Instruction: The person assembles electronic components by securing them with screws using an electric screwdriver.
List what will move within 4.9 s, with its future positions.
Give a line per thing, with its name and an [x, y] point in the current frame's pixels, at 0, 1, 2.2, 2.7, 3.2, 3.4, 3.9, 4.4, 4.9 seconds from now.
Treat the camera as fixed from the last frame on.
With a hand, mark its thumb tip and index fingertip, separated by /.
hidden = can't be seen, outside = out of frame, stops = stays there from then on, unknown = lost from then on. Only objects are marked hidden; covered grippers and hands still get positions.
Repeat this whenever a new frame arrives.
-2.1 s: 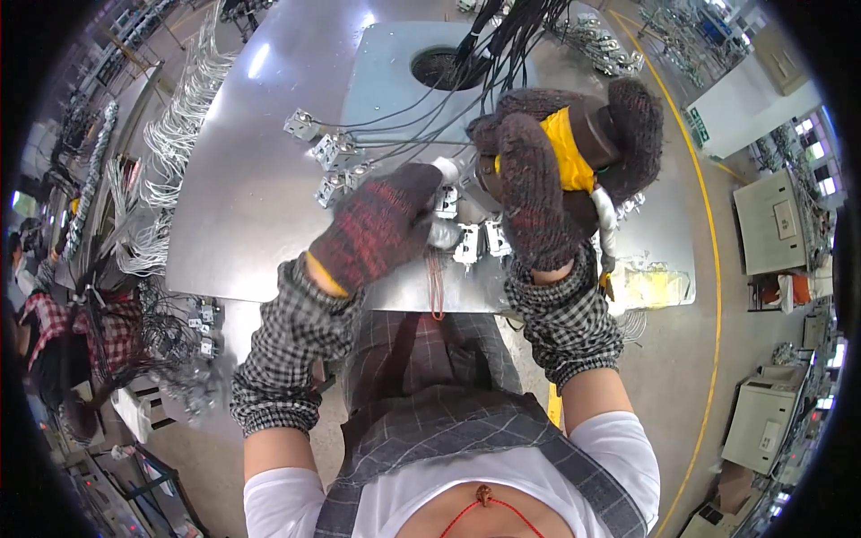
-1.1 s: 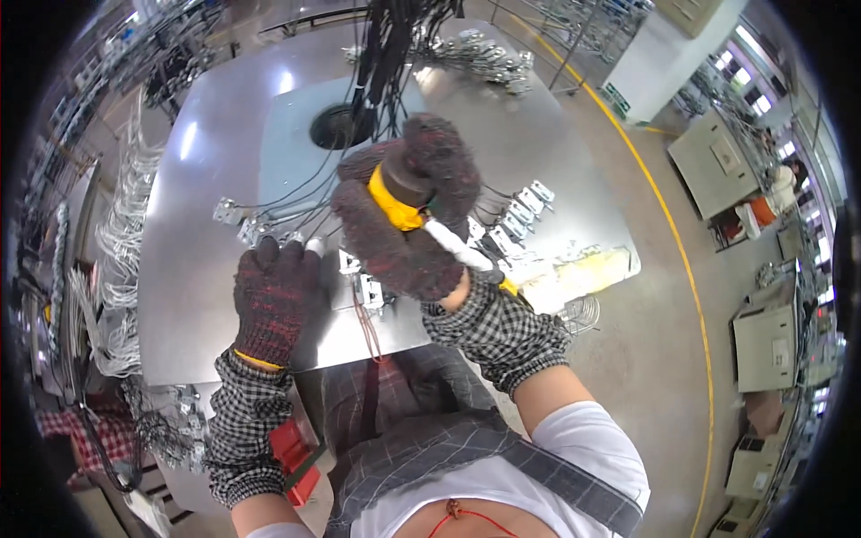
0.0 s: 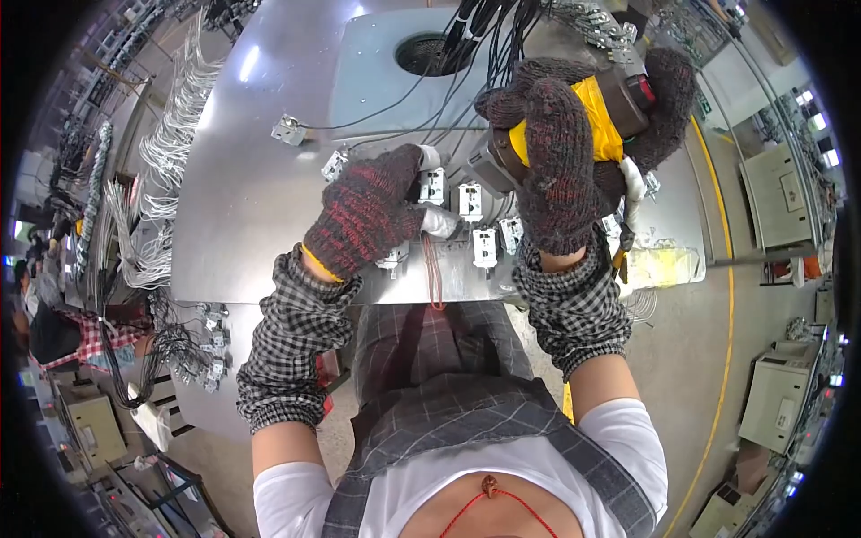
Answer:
electric screwdriver with yellow tape: [579, 128] [593, 117] [571, 120] [552, 131] [556, 130] [553, 130] [555, 121] [588, 126] [543, 124]
small metal component with black lead: [432, 186] [470, 195] [470, 195] [470, 195] hidden hidden hidden hidden hidden
small metal component with black lead: [393, 256] [392, 209] [435, 180] [437, 185] stops
small metal component with black lead: hidden hidden hidden hidden [384, 180] [385, 181] [389, 194] [434, 184] [435, 186]
left hand: [450, 221]/[430, 160] [431, 234]/[406, 175] [457, 220]/[438, 155] [458, 226]/[436, 159] [379, 203]/[374, 152] [381, 192]/[386, 140] [409, 221]/[399, 153] [443, 213]/[436, 160] [403, 177]/[376, 115]
right hand: [547, 129]/[580, 70] [557, 121]/[616, 38] [559, 105]/[644, 56] [561, 86]/[536, 33] [580, 96]/[509, 54] [596, 116]/[535, 53] [637, 128]/[641, 46] [627, 115]/[598, 41] [538, 123]/[499, 75]

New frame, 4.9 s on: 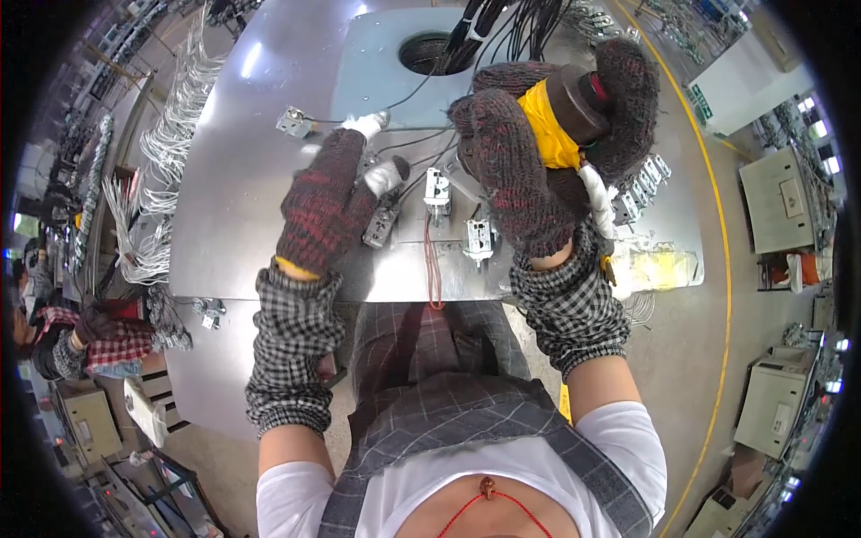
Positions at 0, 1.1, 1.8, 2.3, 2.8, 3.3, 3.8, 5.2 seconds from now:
electric screwdriver with yellow tape: [546, 126] [559, 127] [616, 136] [508, 260] [663, 175] [612, 225] [604, 206] [571, 159]
small metal component with black lead: hidden [406, 222] [409, 192] [394, 196] [433, 210] [448, 229] [453, 225] [448, 218]
left hand: [406, 176]/[380, 114] [415, 242]/[415, 178] [425, 222]/[418, 167] [389, 221]/[415, 173] [435, 243]/[445, 188] [431, 254]/[455, 204] [436, 252]/[452, 210] [289, 233]/[299, 192]
right hand: [542, 125]/[504, 76] [503, 154]/[504, 116] [614, 159]/[648, 65] [485, 266]/[477, 202] [677, 172]/[720, 98] [655, 277]/[720, 162] [557, 222]/[606, 158] [527, 158]/[481, 139]

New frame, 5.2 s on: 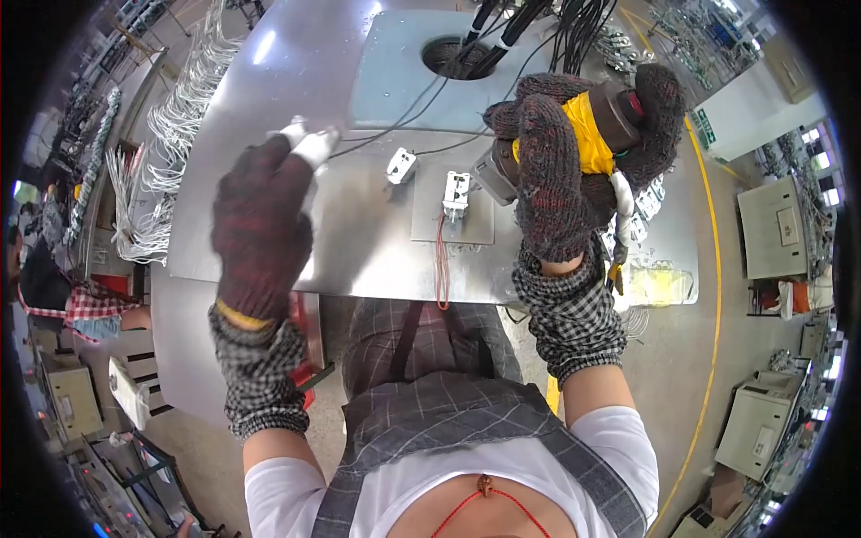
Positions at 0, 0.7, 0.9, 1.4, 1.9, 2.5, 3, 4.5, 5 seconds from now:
electric screwdriver with yellow tape: [576, 136] [645, 123] [628, 129] [571, 126] [595, 119] [605, 134] [574, 128] [579, 127] [568, 132]
small metal component with black lead: [298, 136] [298, 136] [298, 136] [298, 136] [298, 136] [298, 136] hidden [448, 184] [444, 185]
small metal component with black lead: [393, 274] [393, 274] [393, 274] [389, 249] [385, 223] [448, 184] [501, 235] stops
small metal component with black lead: [401, 167] [467, 182] [461, 181] [461, 185] [461, 185] [461, 185] hidden hidden hidden
left hand: [297, 190]/[312, 147] [488, 225]/[472, 159] [477, 217]/[457, 161] [358, 201]/[352, 144] [414, 254]/[403, 185] [468, 222]/[451, 151] [335, 131]/[326, 83] [457, 226]/[441, 157] [460, 228]/[446, 157]
right hand: [534, 134]/[490, 116] [660, 111]/[713, 82] [618, 112]/[704, 77] [582, 118]/[539, 72] [614, 94]/[624, 37] [677, 154]/[629, 61] [579, 82]/outside [525, 118]/[550, 71] [519, 174]/[513, 114]

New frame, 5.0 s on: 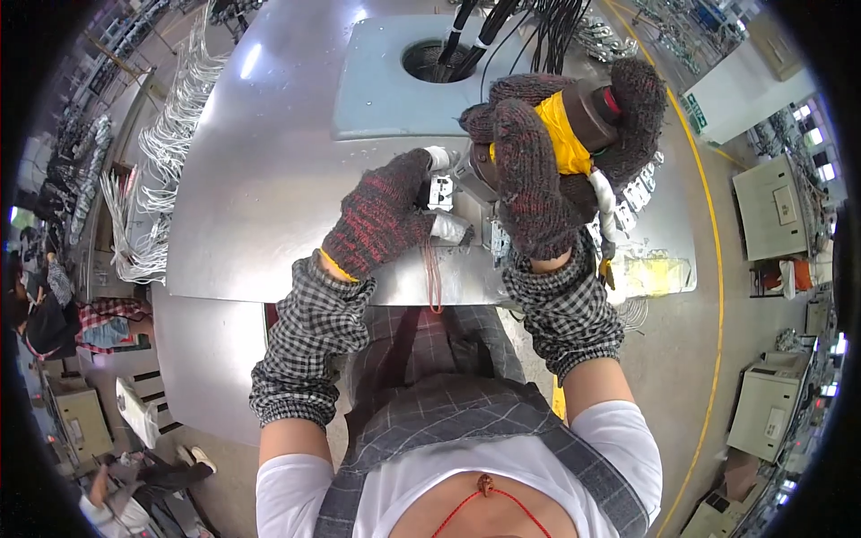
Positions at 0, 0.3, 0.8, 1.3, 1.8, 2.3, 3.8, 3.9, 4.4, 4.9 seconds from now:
electric screwdriver with yellow tape: [557, 134] [539, 129] [457, 138] [466, 136] [623, 155] [744, 283] hidden [51, 283] [684, 303] [800, 277]
bundle of black-wired metal components: [557, 34] [557, 34] [557, 34] [557, 34] [557, 34] [553, 66] [114, 516] [120, 499] [113, 347] [134, 280]
small metal component with black lead: [441, 192] [436, 195] [441, 208] [447, 223] [453, 240] [516, 241] hidden hidden hidden hidden
left hand: [459, 232]/[441, 163] [455, 233]/[439, 157] [412, 234]/[398, 181] [412, 223]/[393, 170] [444, 270]/[446, 211] [587, 32]/[575, 31] unknown
right hand: [512, 178]/[504, 120] [472, 162]/[458, 101] [414, 125]/[473, 66] [424, 130]/[464, 84] [607, 153]/[563, 107] [777, 300]/[805, 253] unknown

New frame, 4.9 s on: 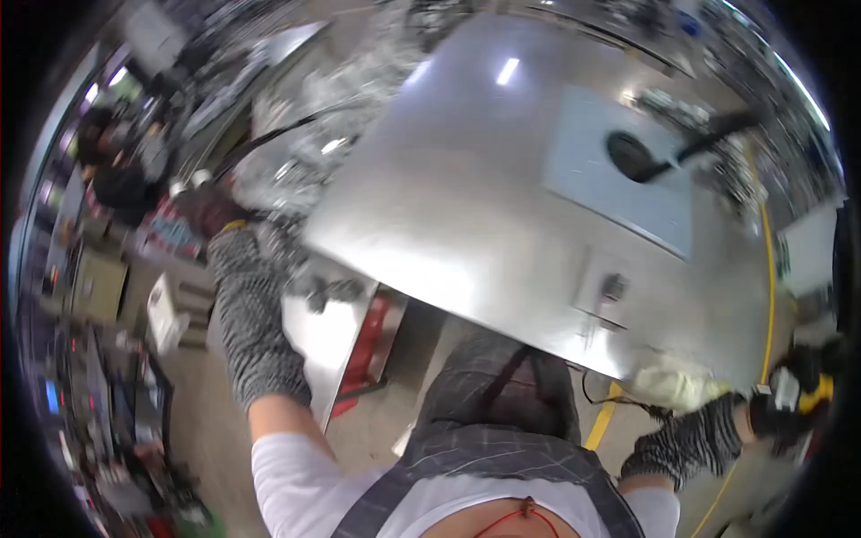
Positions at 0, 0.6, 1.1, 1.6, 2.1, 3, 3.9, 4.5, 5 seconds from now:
electric screwdriver with yellow tape: [810, 391] [752, 299] [736, 300] [732, 294] [723, 287] [778, 337] [712, 274] [705, 272] [732, 276]
bundle of black-wired metal components: [256, 215] hidden hidden [297, 242] stops
bundle of black-wired metal components: [720, 145] [719, 151] [624, 84] [591, 83] [603, 143] [569, 163] stops
small metal component with black lead: hidden hidden hidden hidden hidden [583, 298] [656, 281] stops
left hand: [202, 177]/[189, 176] [741, 127]/[738, 107] [652, 37]/[642, 29] [640, 76]/[627, 53] [658, 102]/[649, 108] [558, 274]/[548, 243] [612, 308]/[623, 260] [523, 266]/[537, 226] [619, 310]/[631, 252]
right hand: [810, 390]/[821, 340] [761, 305]/[763, 257] [744, 303]/[738, 252] [743, 296]/[743, 246] [735, 285]/[730, 236] [785, 352]/[804, 290] [738, 291]/[771, 254] [722, 273]/[767, 245] [741, 274]/[790, 260]

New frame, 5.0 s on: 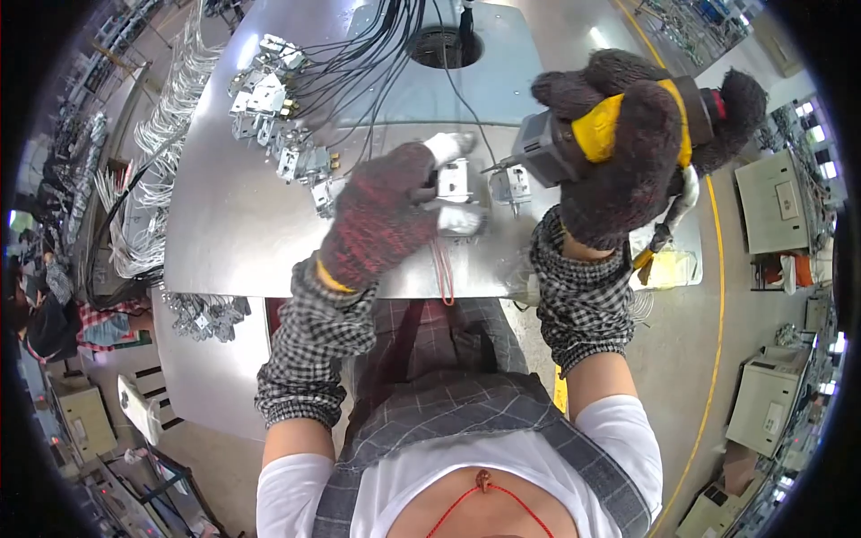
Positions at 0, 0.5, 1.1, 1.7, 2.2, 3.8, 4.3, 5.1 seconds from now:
electric screwdriver with yellow tape: [626, 126] [566, 135] [566, 131] [563, 125] [594, 115] [563, 122] [595, 109] [565, 113]
small metal component with black lead: [327, 196] [327, 196] [367, 215] [392, 203] [446, 175] [470, 180] stops
small metal component with black lead: hidden hidden hidden [322, 165] [322, 165] [370, 211] [426, 173] [445, 173]
left hand: [478, 220]/[466, 139] [468, 229]/[446, 163] [364, 217]/[358, 165] [418, 239]/[414, 170] [457, 207]/[449, 147] [394, 222]/[363, 178] [451, 217]/[437, 142] [466, 217]/[446, 151]
right hand: [639, 119]/[737, 83] [512, 172]/[551, 71] [542, 143]/[557, 50] [621, 115]/[614, 53] [575, 86]/[678, 32] [639, 98]/[539, 33] [588, 74]/[693, 39] [535, 89]/[650, 35]

